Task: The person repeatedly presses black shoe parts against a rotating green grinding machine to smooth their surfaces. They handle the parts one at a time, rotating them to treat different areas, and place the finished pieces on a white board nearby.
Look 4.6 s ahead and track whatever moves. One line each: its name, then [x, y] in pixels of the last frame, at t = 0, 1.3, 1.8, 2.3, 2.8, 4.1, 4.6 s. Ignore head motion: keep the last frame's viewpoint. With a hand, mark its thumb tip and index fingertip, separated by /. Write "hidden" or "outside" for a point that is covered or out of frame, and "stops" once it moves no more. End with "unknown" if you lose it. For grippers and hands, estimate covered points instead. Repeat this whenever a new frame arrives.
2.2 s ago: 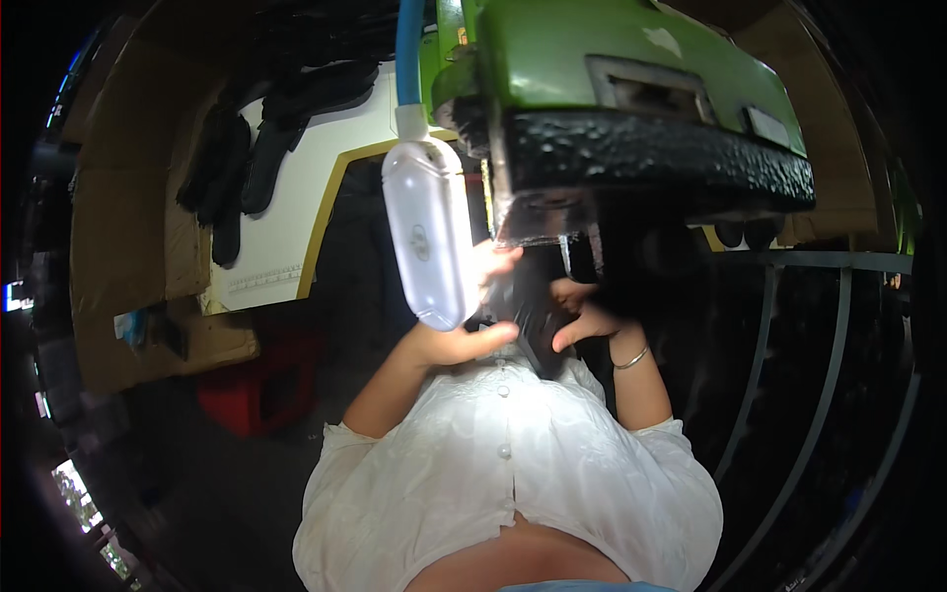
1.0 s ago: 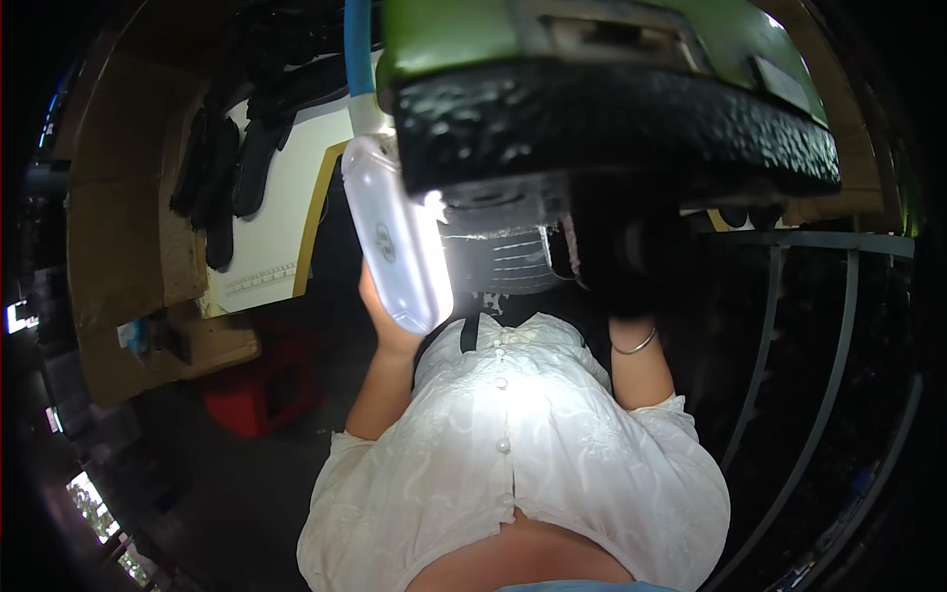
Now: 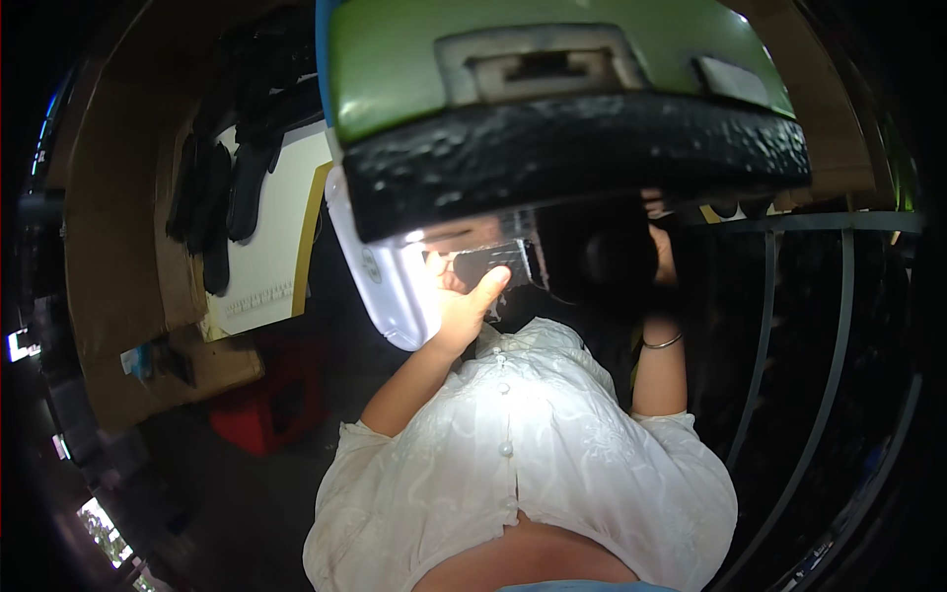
black shoe sole: [511, 266] [720, 194] [717, 190] [730, 197] hidden hidden hidden
black shoe sole: [249, 185] [249, 185] [248, 191] [523, 283] [530, 271] [509, 275] [463, 264]
left hand: [504, 272]/[482, 242] [261, 204]/[220, 197] [263, 230]/[247, 228] [543, 299]/[527, 280] [516, 276]/[500, 253] [502, 268]/[486, 244] [402, 293]/[388, 264]
right hand: [614, 271]/[615, 240] [711, 200]/[724, 183] [690, 187]/[698, 172] [501, 318]/[500, 271] [602, 302]/[612, 283] [573, 312]/[567, 295] [533, 266]/[526, 208]

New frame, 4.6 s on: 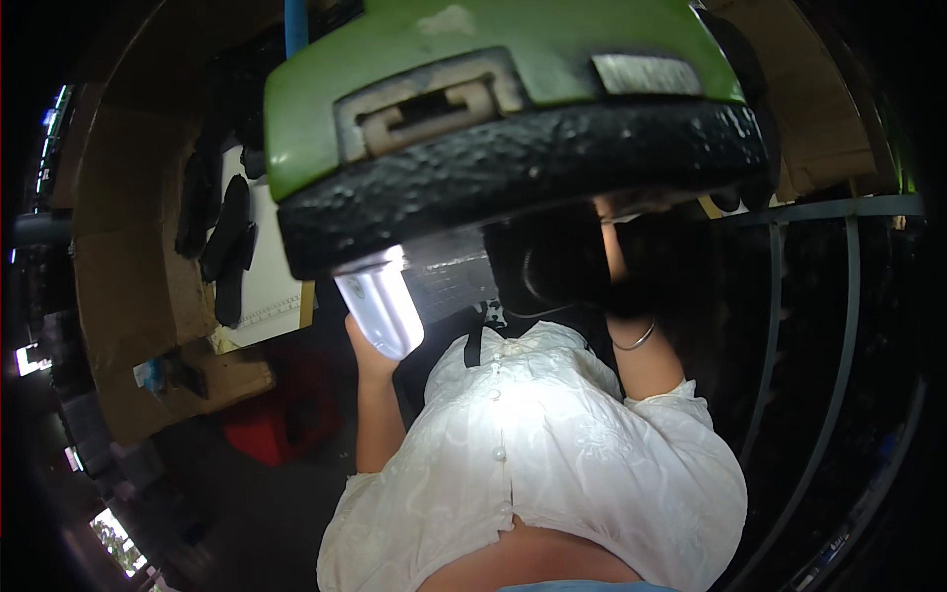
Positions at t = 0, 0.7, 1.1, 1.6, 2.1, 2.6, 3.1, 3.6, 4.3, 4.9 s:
black shoe sole: [462, 281] [736, 162] [710, 182] [718, 195] hidden hidden hidden hidden hidden hidden
black shoe sole: [231, 278] [231, 278] [234, 267] [464, 293] [526, 284] [485, 273] [481, 274] [486, 277] [470, 277] [724, 153]
black shoe sole: [225, 228] [225, 228] [225, 228] [225, 228] [225, 228] [225, 228] [225, 228] [225, 228] [225, 228] [281, 278]
left hand: [408, 307]/[393, 279] [317, 257]/[294, 242] [246, 285]/[222, 284] [436, 302]/[417, 280] [522, 278]/[510, 269] [439, 282]/[413, 247] [515, 285]/[505, 257] [487, 287]/[474, 253] [509, 320]/[497, 302] [308, 292]/[266, 277]
right hand: [531, 278]/[521, 223] [737, 180]/[756, 169] [700, 180]/[716, 166] [499, 303]/[511, 226] [542, 323]/[538, 297] [564, 260]/[564, 206] [505, 266]/[507, 205] [597, 271]/[594, 247] [492, 274]/[498, 186] [707, 179]/[723, 166]

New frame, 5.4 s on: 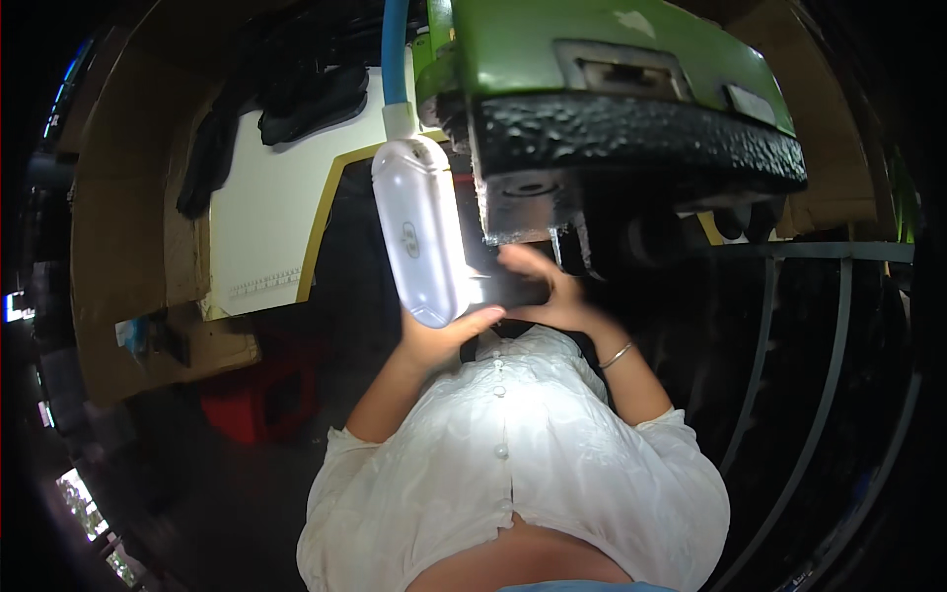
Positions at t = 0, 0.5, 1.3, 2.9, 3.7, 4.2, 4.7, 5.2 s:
black shoe sole: [500, 290] [534, 285] [491, 273] [617, 226] [730, 201] hidden hidden hidden
black shoe sole: hidden hidden hidden hidden [307, 119] [274, 166] [301, 182] [555, 265]
left hand: [502, 308]/[487, 285] [530, 278]/[523, 255] [485, 316]/[478, 273] [536, 326]/[530, 293] [359, 111]/[329, 76] [322, 177]/[298, 161] [314, 205]/[287, 199] [568, 279]/[556, 247]
right hand: [511, 319]/[509, 248] [529, 330]/[527, 299] [519, 273]/[520, 224] [562, 248]/[573, 199] [756, 193]/[763, 184] [712, 206]/[715, 193] [652, 226]/[656, 216] [501, 316]/[498, 290]

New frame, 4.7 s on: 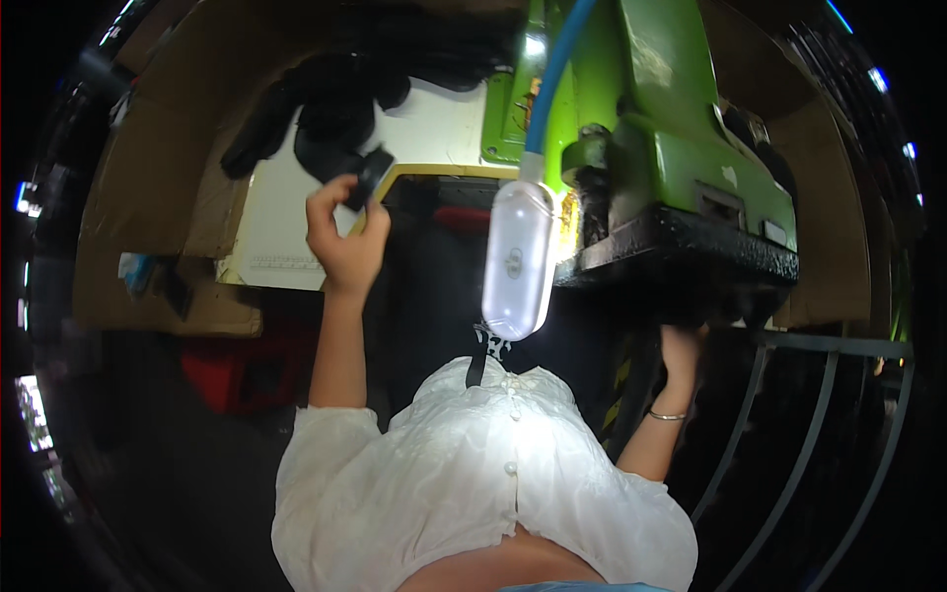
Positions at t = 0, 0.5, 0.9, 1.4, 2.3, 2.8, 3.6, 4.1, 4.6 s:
black shoe sole: [365, 178] [576, 313] [579, 320] [558, 316] [546, 308] [544, 300] [539, 297] [565, 350] [803, 265]
left hand: [371, 203]/[349, 189] [586, 331]/[580, 301] [570, 326]/[566, 298] [535, 325]/[529, 297] [483, 304]/[474, 270] [548, 325]/[544, 294] [463, 295]/[455, 263] [527, 355]/[521, 340] [350, 200]/[341, 175]
right hand: [664, 300]/[669, 291] [510, 353]/[512, 328] [603, 367]/[607, 341] [545, 355]/[544, 316] [590, 345]/[597, 297] [542, 299]/[549, 276] [595, 309]/[606, 281] [537, 308]/[591, 231] [784, 281]/[795, 278]

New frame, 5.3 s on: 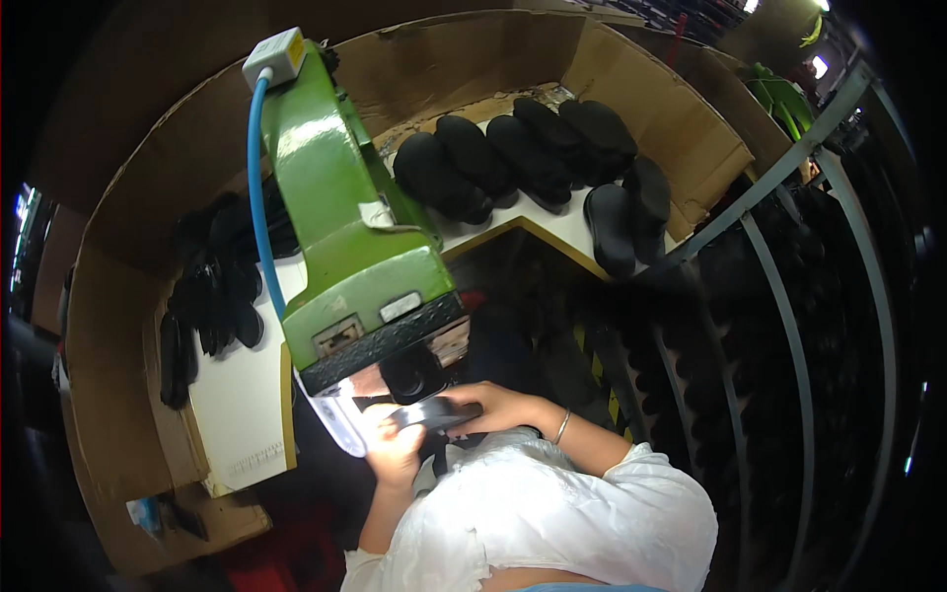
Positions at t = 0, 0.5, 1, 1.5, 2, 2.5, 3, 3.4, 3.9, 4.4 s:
black shoe sole: [432, 414] [449, 405] [391, 414] [415, 393] [435, 388] [410, 399] [593, 240] [597, 265] hidden hidden
black shoe sole: hidden hidden hidden hidden hidden hidden hidden [228, 313] [228, 373] [350, 425]
black shoe sole: hidden hidden hidden hidden hidden hidden hidden hidden [239, 351] [243, 406]
stack of black shoe soles: [225, 303] [225, 303] [225, 303] [225, 303] [225, 303] [225, 303] [225, 303] [213, 316] [221, 357] [222, 392]
left hand: [412, 427]/[398, 403] [450, 402]/[435, 382] [376, 419]/[365, 412] [477, 386]/[461, 364] [455, 398]/[429, 376] [429, 429]/[412, 401] [434, 392]/[426, 386] [270, 315]/[231, 308] [258, 400]/[235, 379] [368, 421]/[336, 422]
right hand: [451, 433]/[438, 407] [519, 412]/[505, 383] [461, 385]/[454, 349] [459, 393]/[449, 367] [533, 353]/[524, 321] [444, 392]/[435, 364] [617, 244]/[631, 226] [601, 257]/[612, 233] [580, 279]/[581, 266] [481, 409]/[474, 362]

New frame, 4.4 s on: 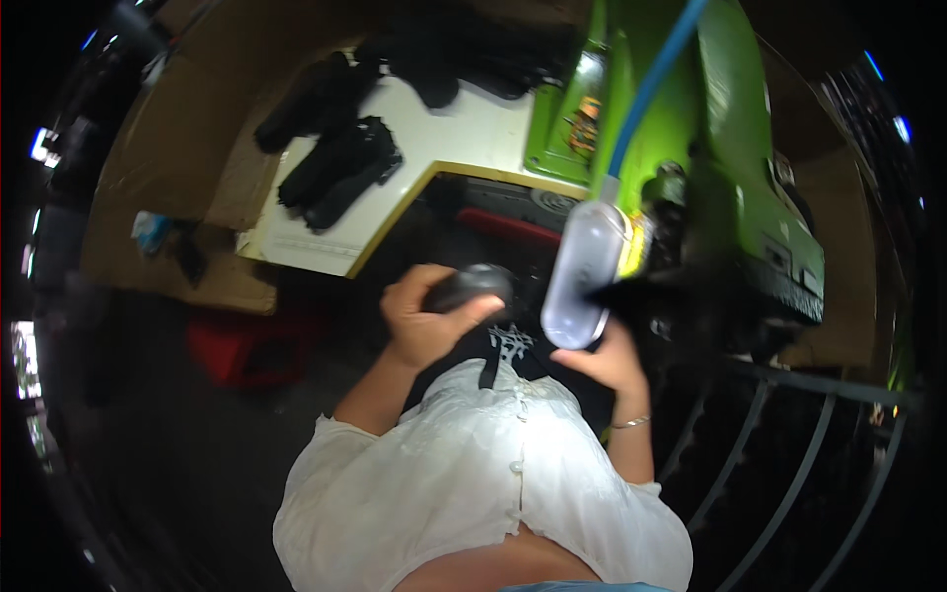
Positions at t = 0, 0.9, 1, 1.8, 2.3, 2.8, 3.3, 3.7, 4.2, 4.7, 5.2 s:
black shoe sole: [471, 289] [580, 325] [562, 318] [585, 338] [547, 315] [580, 321] [756, 320] hidden hidden hidden hidden
black shoe sole: [352, 185] [352, 185] [352, 185] [352, 185] [352, 185] [352, 185] [347, 188] [422, 222] [590, 336] [599, 320] [570, 313]
left hand: [491, 297]/[459, 276] [535, 310]/[533, 284] [511, 297]/[505, 273] [563, 320]/[559, 291] [483, 321]/[483, 289] [555, 377]/[557, 353] [364, 227]/[334, 205] [407, 270]/[410, 254] [595, 324]/[581, 316] [544, 317]/[541, 295] [535, 344]/[536, 317]
right hand: [562, 357]/[584, 312] [638, 344]/[645, 312] [614, 338]/[626, 310] [594, 371]/[598, 350] [593, 331]/[614, 296] [583, 327]/[603, 291] [747, 311]/[766, 307] [688, 301]/[693, 297] [519, 368]/[516, 348] [639, 359]/[648, 327] [575, 318]/[587, 284]

